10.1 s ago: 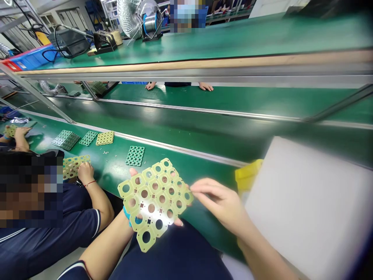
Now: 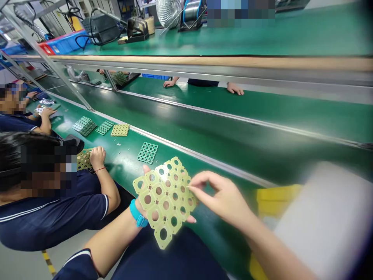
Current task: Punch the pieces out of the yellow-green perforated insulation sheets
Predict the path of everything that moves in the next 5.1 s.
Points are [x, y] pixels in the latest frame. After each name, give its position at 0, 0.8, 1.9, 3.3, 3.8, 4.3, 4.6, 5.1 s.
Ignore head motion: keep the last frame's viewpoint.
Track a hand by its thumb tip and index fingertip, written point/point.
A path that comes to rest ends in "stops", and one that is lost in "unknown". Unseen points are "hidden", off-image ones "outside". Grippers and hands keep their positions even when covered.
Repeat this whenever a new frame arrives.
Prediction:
yellow-green perforated sheet: [166, 198] [170, 205] [172, 207] [122, 201] [116, 222] [141, 198] [173, 205] [184, 213]
left hand: [155, 168]/[191, 179] [157, 170]/[194, 181] [155, 171]/[195, 184] [124, 175]/[142, 172] [131, 145]/[130, 143] [136, 172]/[162, 181] [162, 170]/[199, 187] [178, 176]/[216, 194]
right hand: [193, 186]/[193, 189] [198, 191]/[198, 193] [198, 193]/[198, 197] [176, 172]/[176, 172] [163, 176]/[164, 175] [186, 168]/[183, 167] [207, 188]/[196, 188] [209, 187]/[202, 175]

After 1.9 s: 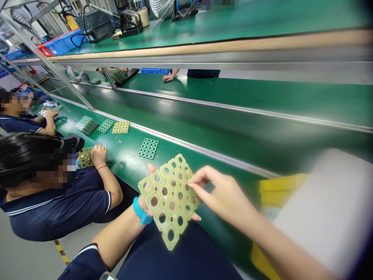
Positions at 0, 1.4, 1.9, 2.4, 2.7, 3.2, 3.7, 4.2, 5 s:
yellow-green perforated sheet: [170, 198] [123, 194] [120, 216] [141, 191] [169, 196] [180, 203] [179, 202] [179, 203] [106, 181]
left hand: [153, 164]/[193, 175] [124, 170]/[142, 167] [131, 142]/[131, 140] [135, 166]/[161, 174] [159, 163]/[196, 177] [175, 168]/[212, 184] [170, 164]/[211, 183] [165, 161]/[207, 182] [82, 164]/[115, 154]
right hand: [195, 184]/[195, 188] [177, 167]/[177, 166] [164, 172]/[166, 170] [186, 161]/[183, 161] [203, 178]/[192, 179] [205, 178]/[198, 166] [202, 177]/[197, 172] [197, 176]/[195, 175] [180, 170]/[180, 169]

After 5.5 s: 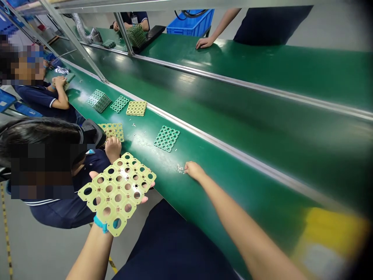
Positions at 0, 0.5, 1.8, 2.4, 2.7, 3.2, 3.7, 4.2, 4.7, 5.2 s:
yellow-green perforated sheet: [118, 191] [141, 196] [231, 272] [229, 269] [225, 263] [232, 268] [178, 204] [141, 195] [167, 202] [214, 229]
left hand: [94, 171]/[141, 167] [119, 167]/[162, 173] [215, 202]/[288, 259] [217, 201]/[279, 249] [208, 193]/[281, 251] [220, 206]/[279, 250] [164, 174]/[199, 188] [121, 173]/[155, 175] [148, 168]/[190, 183] [206, 185]/[255, 214]
right hand: [182, 169]/[183, 168] [204, 172]/[207, 174] [273, 222]/[266, 227] [270, 221]/[264, 226] [270, 219]/[265, 226] [263, 215]/[256, 221] [215, 170]/[210, 164] [186, 174]/[188, 176] [228, 191]/[230, 180] [274, 219]/[267, 216]

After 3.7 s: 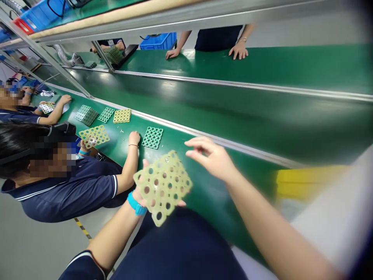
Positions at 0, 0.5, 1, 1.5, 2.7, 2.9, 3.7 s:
yellow-green perforated sheet: [163, 185] [132, 186] [153, 184] [188, 192] [191, 204] stops
left hand: [149, 163]/[179, 168] [112, 170]/[142, 167] [133, 160]/[169, 165] [175, 158]/[216, 173] [174, 162]/[216, 186] [175, 162]/[215, 187] [178, 161]/[214, 182]
right hand: [188, 150]/[185, 147] [175, 166]/[178, 168] [196, 162]/[199, 154] [221, 168]/[219, 169] [203, 172]/[199, 171] [203, 172]/[198, 171] [200, 170]/[195, 173]

